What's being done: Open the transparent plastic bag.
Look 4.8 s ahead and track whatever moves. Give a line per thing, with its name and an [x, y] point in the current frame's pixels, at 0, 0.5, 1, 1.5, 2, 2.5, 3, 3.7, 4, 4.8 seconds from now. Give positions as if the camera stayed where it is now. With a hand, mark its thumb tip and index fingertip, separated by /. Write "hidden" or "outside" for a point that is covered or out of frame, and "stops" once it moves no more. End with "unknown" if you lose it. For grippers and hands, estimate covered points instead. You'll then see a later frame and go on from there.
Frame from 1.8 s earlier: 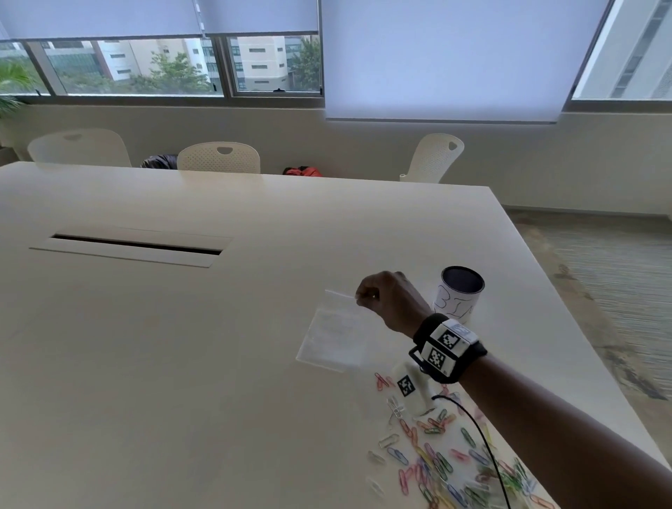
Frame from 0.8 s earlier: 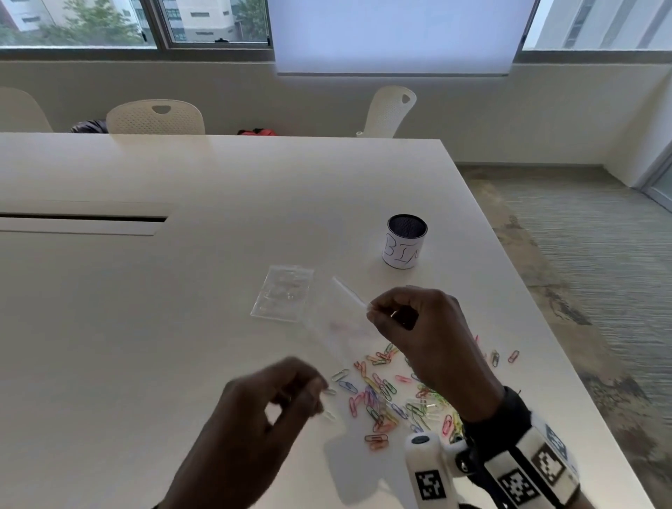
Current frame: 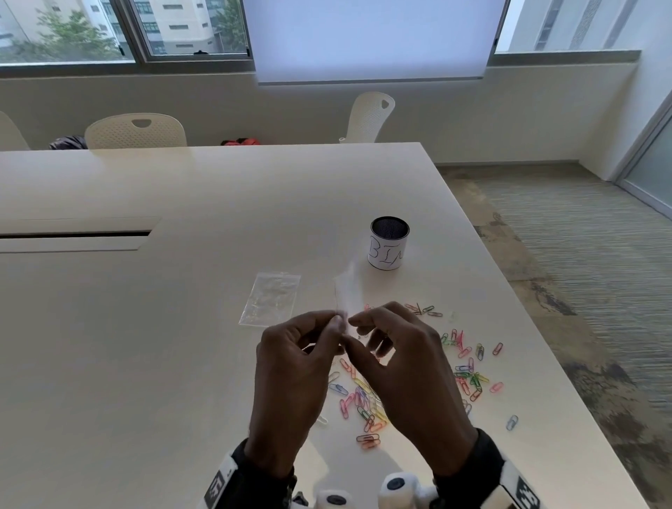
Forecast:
transparent plastic zip bag: [348, 294] [329, 308] [345, 295] [368, 312] [364, 313] [356, 320] [361, 333] [368, 349] [362, 355] [346, 346]
left hand: [338, 320]/[346, 317] [356, 340]/[350, 338] [355, 331]/[354, 330] [356, 332]/[358, 336] [352, 335]/[349, 330] [339, 334]/[339, 327] [377, 401]/[349, 293] [357, 392]/[345, 296] [380, 397]/[349, 287] [364, 369]/[349, 327]
right hand: [342, 339]/[348, 322] [340, 356]/[350, 337] [359, 338]/[357, 334] [359, 338]/[361, 346] [350, 332]/[358, 330] [368, 330]/[376, 321] [378, 326]/[381, 325] [375, 317]/[374, 314] [364, 315]/[368, 317] [353, 341]/[372, 322]

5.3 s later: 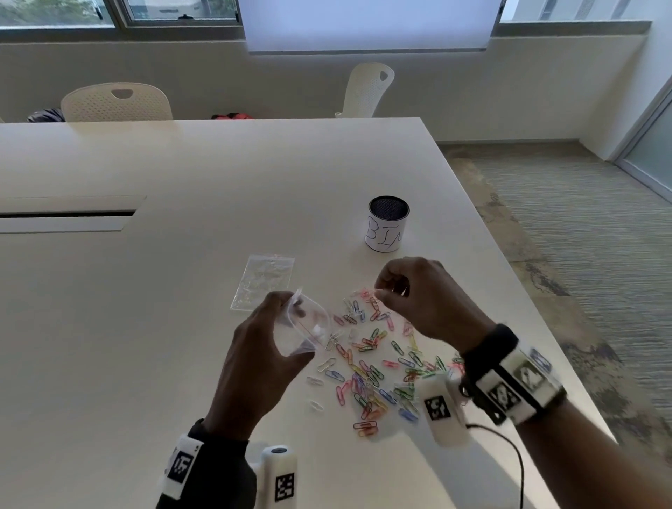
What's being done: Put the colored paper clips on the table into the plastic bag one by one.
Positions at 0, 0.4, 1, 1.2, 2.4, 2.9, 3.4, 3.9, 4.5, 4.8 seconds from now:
transparent plastic zip bag: [306, 324] [304, 316] [311, 304] [311, 306] [278, 303] [276, 305] [289, 307] [299, 317] [310, 328] [308, 320]
small bunch of colored paper clips: hidden hidden hidden hidden hidden hidden hidden [347, 292] [307, 306] hidden
left hand: [318, 350]/[305, 308] [318, 340]/[304, 301] [323, 328]/[310, 291] [324, 329]/[310, 293] [304, 318]/[285, 289] [296, 318]/[279, 288] [307, 319]/[291, 291] [314, 335]/[299, 301] [324, 343]/[313, 312] [324, 337]/[307, 304]
right hand: [375, 294]/[377, 291] [351, 319]/[359, 278] [354, 309]/[351, 318] [359, 306]/[354, 312] [320, 282]/[315, 277] [326, 354]/[308, 326] [342, 342]/[337, 340] [351, 298]/[347, 290] [321, 300]/[315, 296] [379, 313]/[380, 284]

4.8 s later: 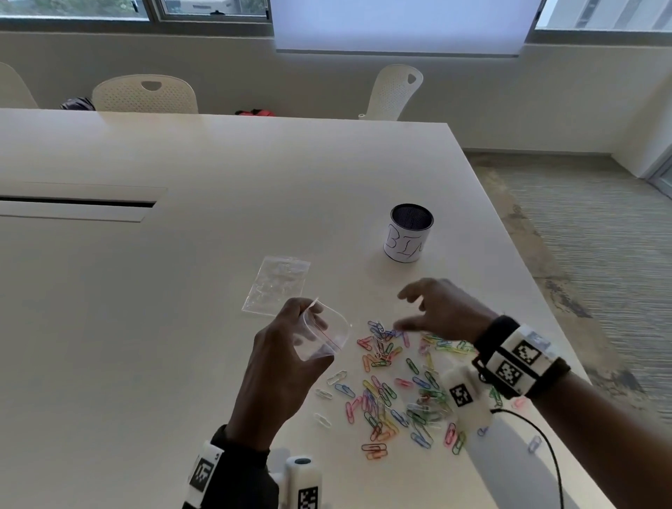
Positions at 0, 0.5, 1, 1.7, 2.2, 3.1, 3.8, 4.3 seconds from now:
transparent plastic zip bag: [322, 332] [329, 317] [330, 323] [323, 335] [289, 323] [267, 357] [286, 372] [302, 377]
small bunch of colored paper clips: [376, 334] [375, 338] [377, 329] [322, 312] hidden hidden hidden hidden
small bunch of colored paper clips: hidden hidden hidden hidden [370, 400] [346, 385] [366, 386] [339, 350]
left hand: [337, 350]/[322, 315] [343, 335]/[331, 302] [344, 341]/[332, 306] [342, 346]/[334, 312] [311, 336]/[289, 308] [290, 369]/[267, 342] [306, 385]/[287, 354] [316, 397]/[303, 359]
right hand: [395, 328]/[399, 297] [369, 347]/[363, 335] [378, 334]/[378, 328] [324, 312]/[318, 310] [355, 326]/[352, 317] [340, 396]/[334, 372] [369, 376]/[370, 385] [337, 348]/[336, 339]

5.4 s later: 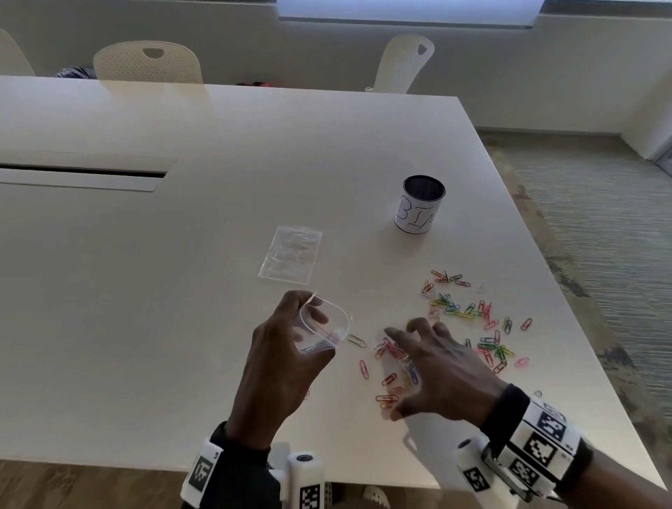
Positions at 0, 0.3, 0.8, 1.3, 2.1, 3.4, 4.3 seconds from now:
transparent plastic zip bag: [321, 325] [328, 326] [329, 330] [335, 332] [319, 324] [356, 328] [368, 305]
small bunch of colored paper clips: [397, 367] [390, 360] [386, 346] [388, 308] hidden hidden hidden
small bunch of colored paper clips: hidden hidden hidden hidden hidden [404, 341] [374, 290]
left hand: [334, 342]/[321, 310] [338, 346]/[327, 311] [339, 348]/[329, 313] [347, 351]/[338, 317] [336, 341]/[320, 307] [365, 347]/[359, 313] [380, 319]/[381, 289]
right hand: [388, 415]/[385, 323] [385, 372]/[378, 339] [388, 342]/[389, 346] [388, 313]/[387, 309] [358, 370]/[346, 343] [408, 340]/[408, 343] [373, 289]/[367, 286]

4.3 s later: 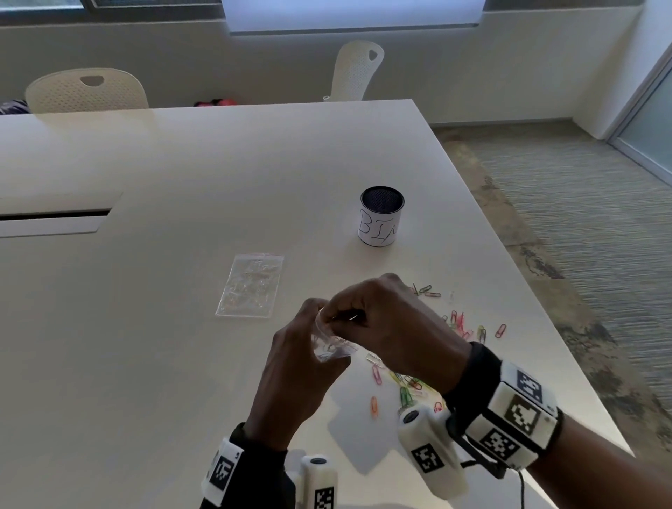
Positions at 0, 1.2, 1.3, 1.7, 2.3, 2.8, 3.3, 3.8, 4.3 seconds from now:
transparent plastic zip bag: [329, 341] [344, 317] [345, 317] [342, 319] [336, 322] [348, 318] stops
small bunch of colored paper clips: hidden [400, 322] [400, 322] [405, 312] [343, 308] hidden hidden hidden hidden
small bunch of colored paper clips: hidden hidden hidden hidden hidden [445, 326] [445, 326] [439, 329] [411, 337]
left hand: [344, 354]/[340, 322] [360, 333]/[346, 303] [359, 334]/[346, 303] [357, 335]/[345, 305] [353, 337]/[348, 304] [360, 337]/[351, 305] [361, 336]/[352, 303] [369, 336]/[357, 303] [363, 337]/[352, 304]
right hand: [328, 326]/[321, 324] [400, 319]/[396, 321] [405, 316]/[399, 320] [403, 306]/[403, 300] [344, 306]/[334, 297] [431, 281]/[427, 270] [445, 313]/[440, 297] [421, 350]/[438, 315] [414, 338]/[411, 337]

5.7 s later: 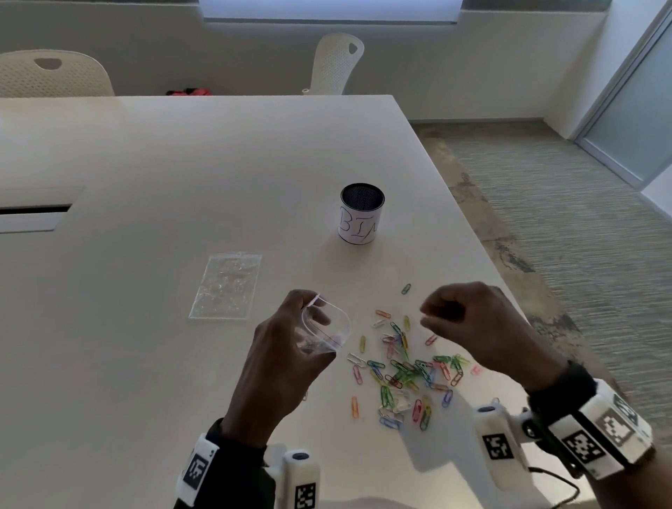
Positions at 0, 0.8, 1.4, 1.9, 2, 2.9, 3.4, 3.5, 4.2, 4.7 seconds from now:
transparent plastic zip bag: [323, 326] [342, 364] [337, 374] [338, 378] [331, 379] [321, 353] [324, 331] [324, 329] [322, 330] [322, 324]
small bunch of colored paper clips: [410, 373] [407, 373] [397, 352] [341, 360] [338, 370] hidden hidden hidden hidden hidden
small bunch of colored paper clips: hidden hidden hidden hidden hidden [398, 336] [390, 343] [386, 340] [329, 309] hidden
left hand: [339, 343]/[326, 309] [353, 386]/[345, 347] [348, 395]/[338, 357] [352, 394]/[348, 358] [351, 393]/[350, 359] [340, 370]/[327, 333] [344, 349]/[329, 314] [343, 346]/[330, 311] [340, 345]/[335, 310] [339, 339]/[329, 307]
right hand: [420, 325]/[420, 313] [387, 387]/[400, 348] [401, 356]/[398, 352] [349, 362]/[343, 353] [339, 364]/[327, 360] [418, 300]/[403, 290] [386, 343]/[383, 344] [390, 336]/[387, 341] [332, 312]/[326, 306] [373, 280]/[366, 276]

